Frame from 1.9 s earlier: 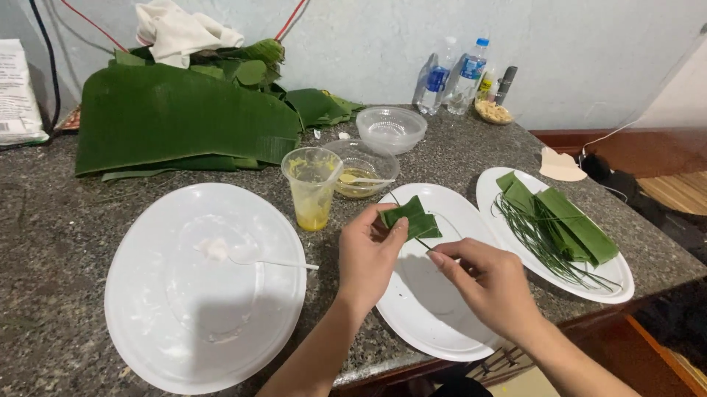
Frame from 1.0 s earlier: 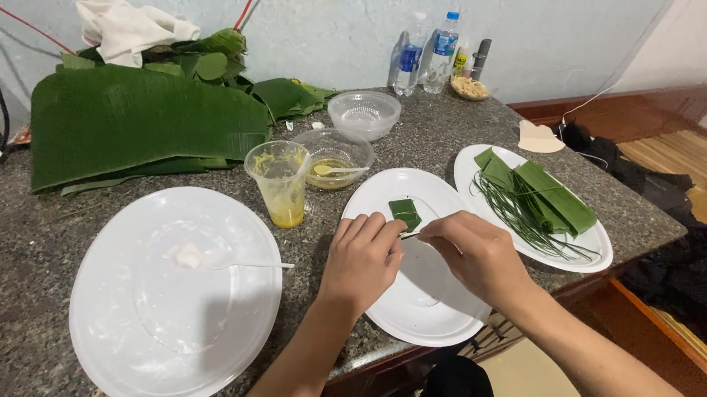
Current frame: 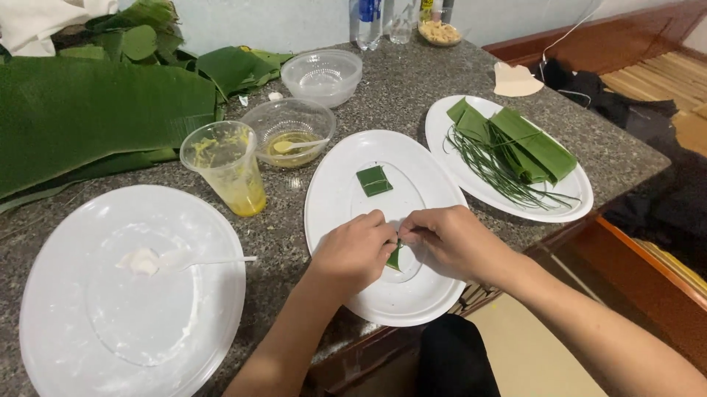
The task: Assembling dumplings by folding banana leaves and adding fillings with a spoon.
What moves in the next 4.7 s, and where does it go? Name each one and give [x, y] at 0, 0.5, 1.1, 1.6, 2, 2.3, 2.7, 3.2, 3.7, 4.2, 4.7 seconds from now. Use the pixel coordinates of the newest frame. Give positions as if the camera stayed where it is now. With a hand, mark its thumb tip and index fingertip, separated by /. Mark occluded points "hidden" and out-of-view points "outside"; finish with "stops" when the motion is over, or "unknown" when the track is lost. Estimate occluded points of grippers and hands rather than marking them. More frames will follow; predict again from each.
folded banana leaf packet with tie: [394, 256] [395, 254] [394, 256] [394, 252] [396, 252] [395, 251] [394, 249] [405, 239] [401, 240] [383, 223] [386, 231]
left hand: [389, 246]/[386, 247] [391, 242]/[386, 246] [387, 241]/[387, 247] [387, 234]/[387, 241] [384, 239]/[387, 242] [390, 247]/[387, 244] [386, 244]/[382, 252] [392, 249]/[396, 255] [402, 240]/[403, 246] [378, 216]/[363, 173] [375, 227]/[346, 157]
right hand: [407, 236]/[405, 242] [402, 235]/[405, 230] [401, 243]/[395, 236] [402, 243]/[412, 249] [406, 245]/[411, 246] [408, 244]/[412, 248] [415, 242]/[422, 240] [418, 221]/[416, 226] [397, 205]/[395, 216] [397, 207]/[395, 206] [394, 215]/[391, 221]

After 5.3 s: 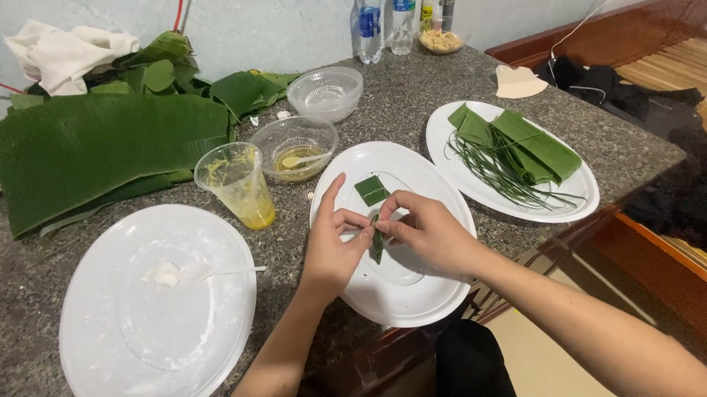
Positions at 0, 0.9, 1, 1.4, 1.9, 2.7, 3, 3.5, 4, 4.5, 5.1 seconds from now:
left hand: [367, 233]/[339, 179] [361, 229]/[329, 172] [362, 233]/[330, 169] [366, 238]/[338, 167] [372, 237]/[339, 166] [369, 232]/[350, 172] [374, 231]/[381, 221] [377, 227]/[379, 228] [366, 233]/[366, 236] [357, 231]/[361, 213] [368, 232]/[364, 231]
right hand: [380, 227]/[379, 226] [389, 220]/[392, 219] [387, 232]/[389, 231] [382, 225]/[382, 225] [381, 222]/[382, 217] [384, 221]/[391, 231] [385, 217]/[393, 231] [385, 219]/[390, 230] [397, 215]/[405, 224] [409, 209]/[413, 216] [382, 245]/[388, 222]

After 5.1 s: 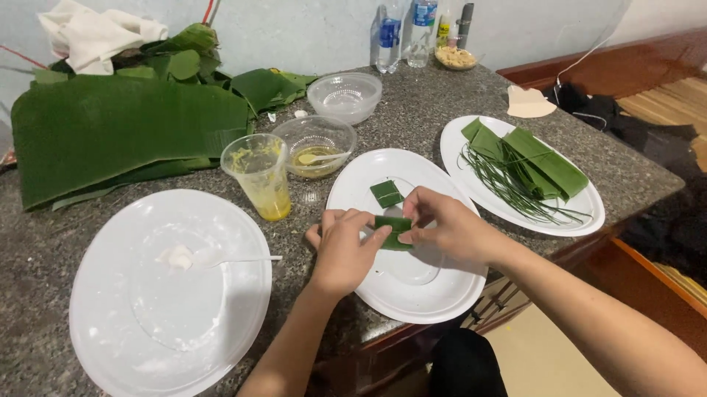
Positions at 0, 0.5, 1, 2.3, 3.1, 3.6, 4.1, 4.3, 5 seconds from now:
folded banana leaf packet with tie: [393, 233] [403, 174] [386, 191] stops
banana leaf strip: [487, 144] [487, 144] [487, 144] [487, 144] [489, 148] [475, 140] [491, 98] [512, 86] [434, 173]
left hand: [385, 231]/[380, 230] [370, 205]/[335, 171] [363, 207]/[335, 166] [359, 210]/[325, 166] unknown
right hand: [398, 243]/[404, 222] [413, 169]/[420, 177] [410, 168]/[411, 163] [551, 161]/[559, 162] [475, 117]/[469, 111] [465, 111]/[459, 109] [520, 54]/[514, 44] [566, 29]/[551, 25] [465, 87]/[455, 94]

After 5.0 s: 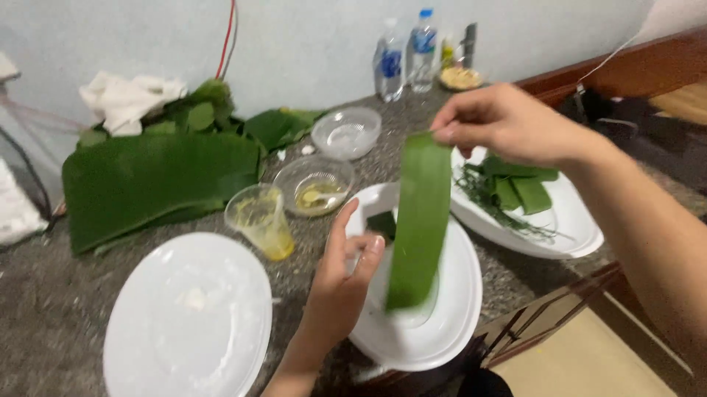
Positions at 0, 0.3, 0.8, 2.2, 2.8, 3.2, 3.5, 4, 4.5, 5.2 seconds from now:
banana leaf strip: [420, 221] [396, 303] [376, 293] [356, 228] [359, 221] [366, 251] [364, 247] [375, 203] [376, 234] [367, 250]
left hand: [377, 242]/[355, 201] [357, 288]/[357, 246] [362, 271]/[348, 237] [334, 222]/[352, 219] [348, 229]/[357, 238] [349, 224]/[349, 223] [343, 217]/[349, 227] [323, 214]/[334, 211] [338, 218]/[342, 211] [345, 225]/[348, 229]
right hand: [442, 140]/[434, 145] [365, 223]/[371, 226] [357, 218]/[359, 216] [365, 202]/[346, 196] [364, 203]/[356, 195] [355, 227]/[358, 231] [353, 232]/[353, 234] [388, 168]/[386, 170] [370, 195]/[372, 200] [357, 217]/[363, 221]

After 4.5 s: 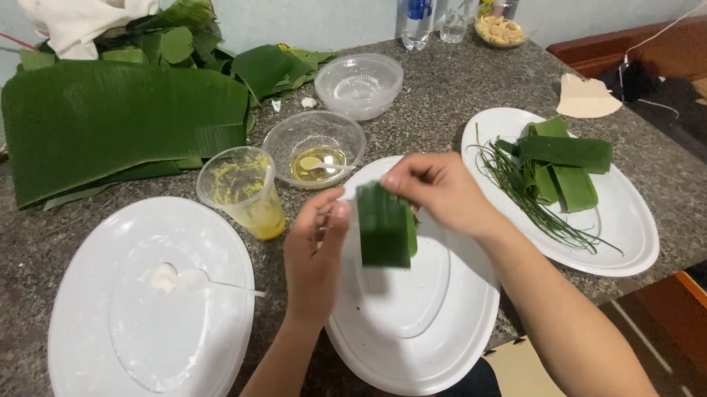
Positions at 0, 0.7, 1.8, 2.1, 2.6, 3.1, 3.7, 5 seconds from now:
banana leaf strip: [386, 226] [374, 245] [364, 247] [365, 248] [367, 241] [368, 246] [369, 251] [367, 254]
wide banana leaf strip: [564, 152] [564, 152] [564, 152] [564, 152] [564, 152] [558, 159] [577, 168] [582, 174]
left hand: [342, 209]/[346, 195] [349, 214]/[352, 218] [340, 212]/[344, 220] [340, 213]/[345, 219] [340, 214]/[343, 221] [346, 218]/[353, 221] stops
right hand: [384, 178]/[386, 184] [366, 206]/[373, 210] [364, 205]/[367, 211] [365, 202]/[368, 210] [382, 192]/[379, 196] [565, 150]/[555, 139] [574, 157]/[589, 171] [403, 205]/[393, 187]

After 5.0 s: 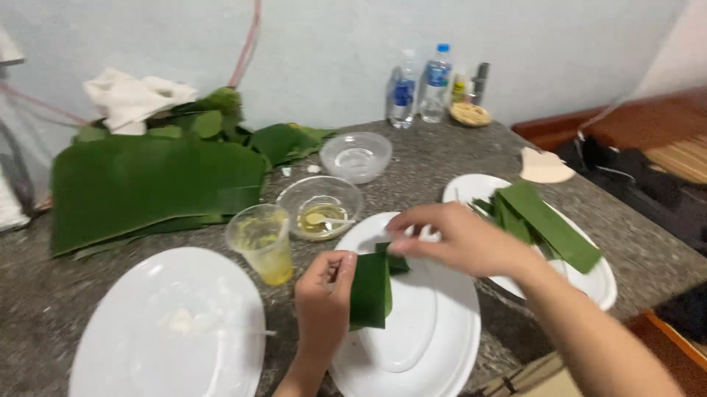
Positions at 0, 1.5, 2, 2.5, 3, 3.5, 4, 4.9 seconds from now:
banana leaf strip: [369, 290] [361, 269] [361, 271] [365, 282] [370, 275] [368, 277] [370, 277] [361, 306]
left hand: [350, 259]/[355, 262] [346, 255]/[359, 266] [346, 263]/[353, 267] [352, 267]/[356, 274] [354, 270]/[357, 272] [353, 277]/[357, 275] [354, 275]/[357, 272] [335, 290]/[336, 306]
right hand: [397, 245]/[390, 233] [355, 233]/[356, 237] [360, 244]/[367, 249] [352, 252]/[381, 259] [389, 327]/[379, 262] outside/[390, 362] outside/[388, 330] [413, 343]/[406, 267]

